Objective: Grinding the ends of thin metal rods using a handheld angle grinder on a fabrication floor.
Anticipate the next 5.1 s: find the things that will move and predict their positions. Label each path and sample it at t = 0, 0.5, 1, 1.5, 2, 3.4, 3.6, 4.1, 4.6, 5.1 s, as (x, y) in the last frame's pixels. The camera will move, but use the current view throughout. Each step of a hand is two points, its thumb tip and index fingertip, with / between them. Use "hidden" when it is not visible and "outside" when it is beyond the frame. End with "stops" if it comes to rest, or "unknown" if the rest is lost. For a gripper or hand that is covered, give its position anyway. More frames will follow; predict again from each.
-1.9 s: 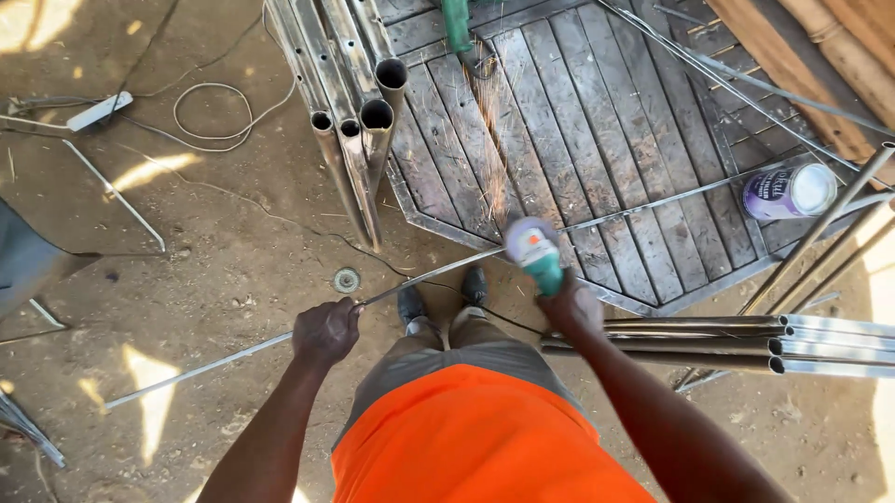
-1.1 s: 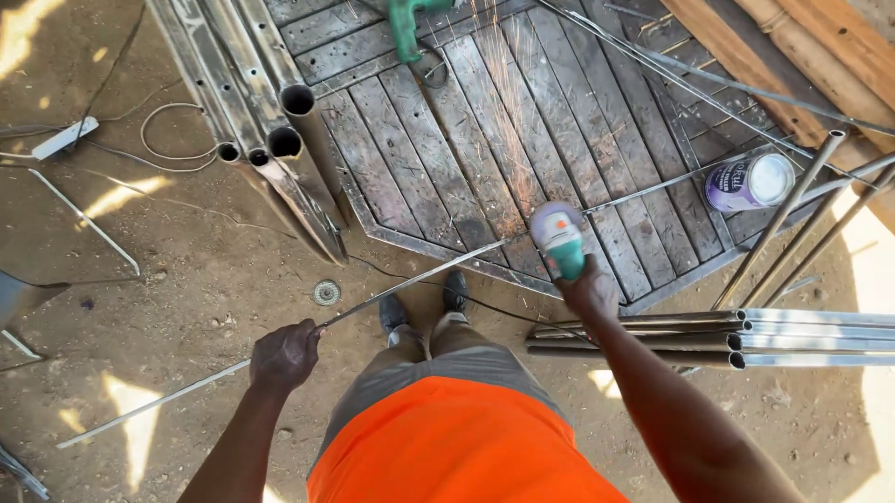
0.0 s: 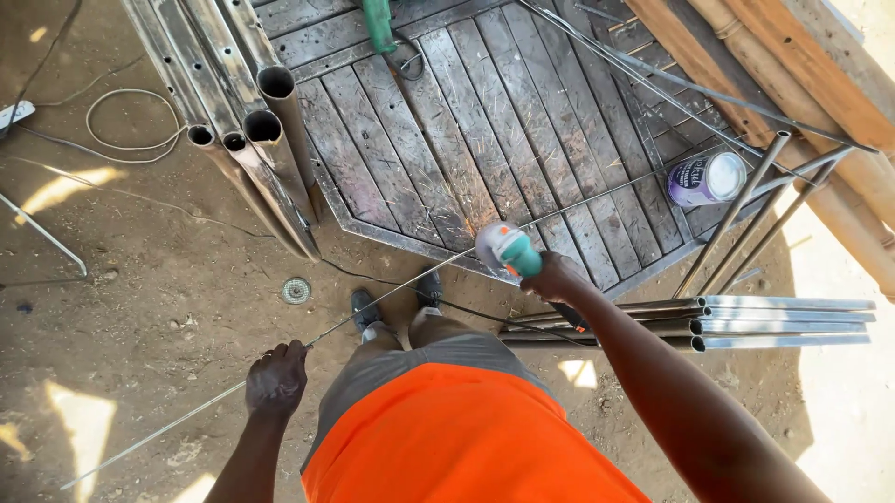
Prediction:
teal angle grinder: (523, 258) (516, 269) (508, 278) (441, 298) (407, 306) (453, 300) (504, 275) (500, 281) (577, 235) (436, 293)
long thin metal rod: (434, 268) (428, 270) (429, 269) (394, 284) (395, 279) (389, 289) (406, 283) (417, 276) (421, 271) (429, 261)
left hand: (302, 352)/(295, 357) (306, 348)/(295, 355) (307, 342)/(293, 351) (303, 338)/(290, 346) (303, 333)/(288, 340) (287, 336)/(281, 345) (286, 340)/(278, 352) (286, 335)/(276, 351) (286, 326)/(277, 343) (288, 320)/(282, 335)
right hand: (520, 289)/(533, 266) (509, 304)/(526, 283) (498, 310)/(513, 293) (433, 336)/(453, 307) (401, 341)/(424, 308) (444, 333)/(463, 306) (492, 302)/(515, 281) (491, 308)/(510, 285) (560, 257)/(585, 246) (441, 320)/(451, 293)

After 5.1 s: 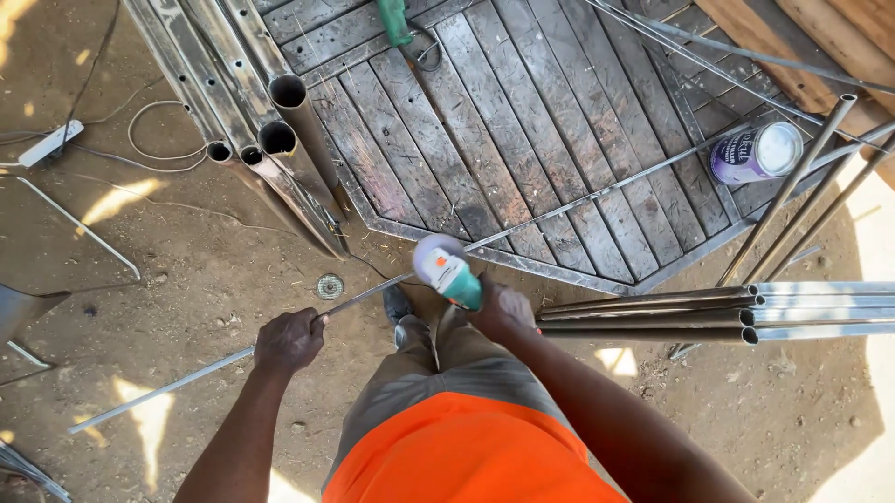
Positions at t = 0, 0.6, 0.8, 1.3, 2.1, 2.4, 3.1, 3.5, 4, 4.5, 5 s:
teal angle grinder: (463, 286) (583, 237) (603, 234) (527, 283) (422, 361) (434, 369) (475, 378) (414, 357) (321, 394) (220, 450) (368, 357)
long thin metal rod: (454, 253) (462, 244) (474, 231) (456, 235) (416, 251) (390, 266) (399, 329) (401, 335) (360, 353) (361, 362) (368, 359)
left hand: (319, 318)/(315, 333) (318, 307)/(312, 320) (321, 292)/(315, 296) (283, 293)/(279, 272) (97, 339)/(106, 327) (23, 379)/(22, 358) outside outside outside outside outside
right hand: (468, 314)/(478, 286) (567, 267)/(589, 251) (581, 261)/(604, 248) (504, 310)/(526, 296) (391, 389)/(421, 376) (403, 396)/(432, 381) (449, 411)/(472, 388) (402, 397)/(425, 365) (309, 439)/(334, 393) (220, 500)/(248, 434) (362, 401)/(381, 367)

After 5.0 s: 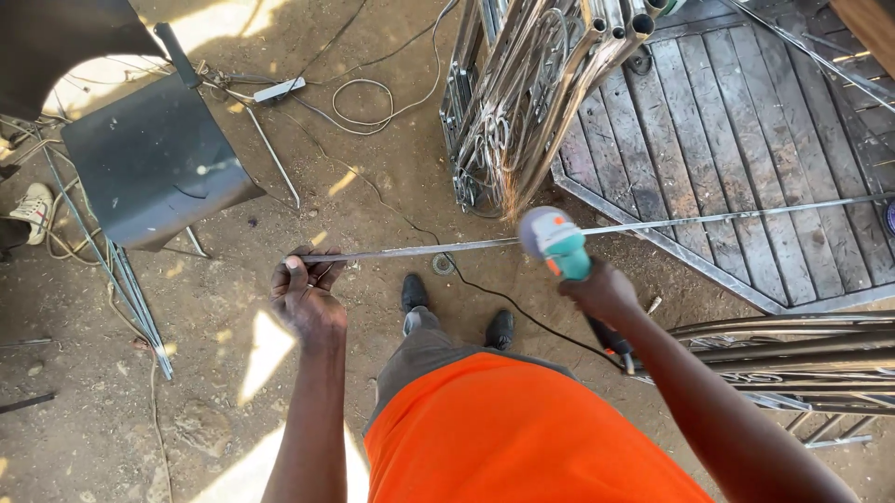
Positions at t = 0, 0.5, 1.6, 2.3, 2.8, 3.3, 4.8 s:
teal angle grinder: (571, 258) (595, 249) (600, 244) (499, 239) (618, 230) (468, 239) (593, 229)
long thin metal rod: (615, 228) (632, 222) (622, 222) (629, 225) (632, 215) (617, 219) (601, 224)
right hand: (559, 292)/(573, 275) (586, 282)/(593, 267) (594, 279)/(602, 269) (503, 277)/(507, 261) (616, 270)/(621, 260) (475, 276)/(477, 258) (596, 260)/(607, 239)

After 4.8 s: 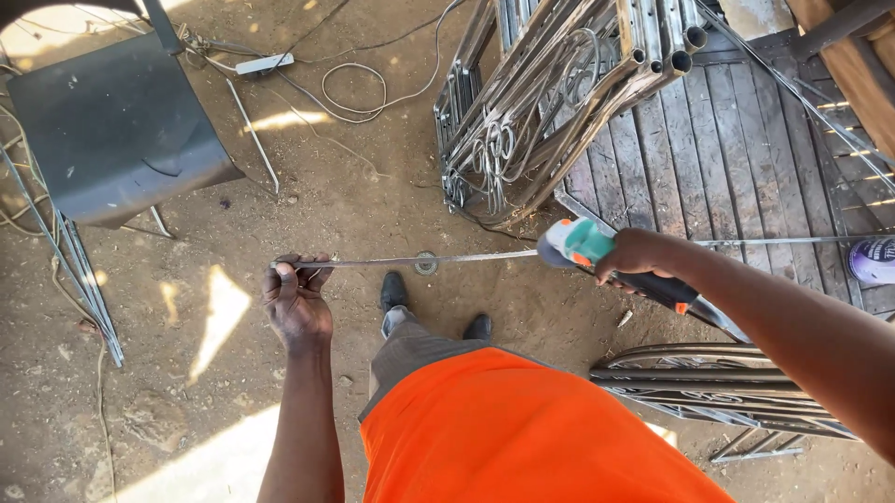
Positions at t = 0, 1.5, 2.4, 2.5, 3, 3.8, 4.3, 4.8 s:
teal angle grinder: (594, 250) (474, 293) (564, 244) (559, 240) (533, 236) (527, 249) (497, 274) (460, 284)
long thin metal rod: (608, 249) (628, 248) (621, 252) (621, 251) (626, 251) (630, 249) (612, 258) (613, 258)
left hand: (281, 266)/(290, 259) (295, 253)/(306, 248) (286, 267)/(294, 263) (286, 270)/(294, 266) (287, 272)/(296, 266) (295, 268)/(305, 263) (295, 273)/(304, 266) (305, 269)/(313, 263)
right hand: (596, 282)/(605, 260) (473, 326)/(492, 300) (563, 278)/(573, 269) (562, 274)/(572, 264) (537, 272)/(552, 249) (532, 286)/(541, 267) (497, 313)/(509, 277) (458, 322)/(473, 278)

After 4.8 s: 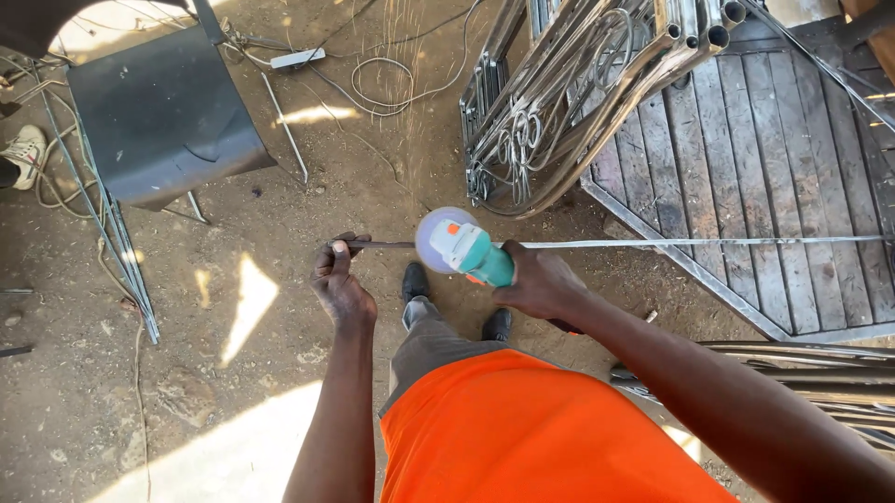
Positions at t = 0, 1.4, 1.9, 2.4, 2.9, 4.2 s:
teal angle grinder: (488, 263) (488, 268) (499, 267) (481, 259) (474, 263) (473, 240)
long thin metal rod: (643, 242) (648, 239) (647, 233) (642, 239) (640, 242) (621, 240)
left hand: (338, 245)/(346, 239) (360, 241)/(357, 238) (357, 236)/(354, 235) (358, 240)/(357, 240) (361, 239)/(359, 238) (344, 251)/(342, 251)
right hand: (485, 298)/(501, 258) (495, 302)/(503, 265) (501, 302)/(512, 265) (490, 296)/(498, 258) (483, 299)/(491, 263) (477, 279)/(480, 261)

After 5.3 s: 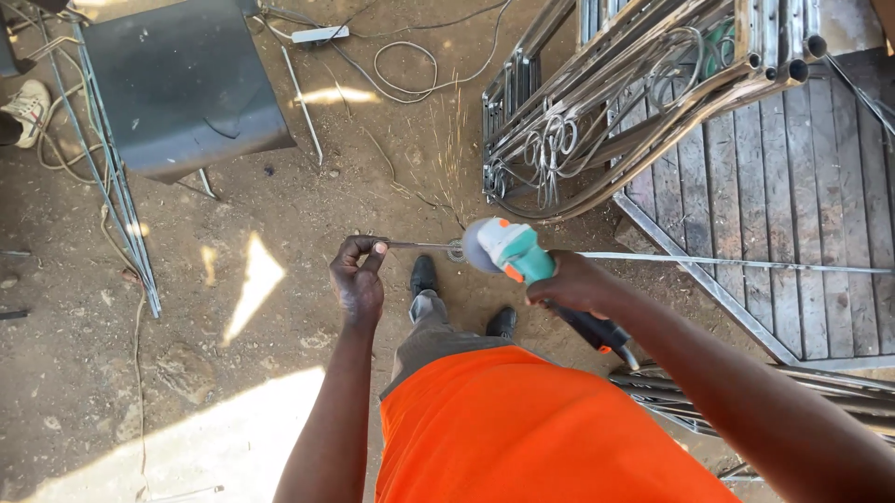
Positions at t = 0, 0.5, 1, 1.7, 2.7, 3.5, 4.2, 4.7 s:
teal angle grinder: (531, 263) (556, 280) (507, 268) (628, 274) (536, 265) (623, 275) (667, 270) (591, 273)
long thin metal rod: (664, 257) (673, 251) (686, 253) (688, 260) (693, 258) (696, 254) (689, 273) (704, 267)
left hand: (385, 242)/(384, 244) (377, 226)/(375, 225) (395, 227)/(394, 225) (383, 236)/(383, 236) (389, 239)/(388, 237) (372, 249)/(371, 244) (366, 275)/(364, 272) (386, 259)/(384, 254)
right hand: (527, 301)/(532, 280) (545, 309)/(565, 287) (507, 302)/(524, 272) (613, 304)/(629, 286) (534, 298)/(547, 266) (618, 306)/(629, 286) (665, 304)/(668, 296) (598, 309)/(595, 290)

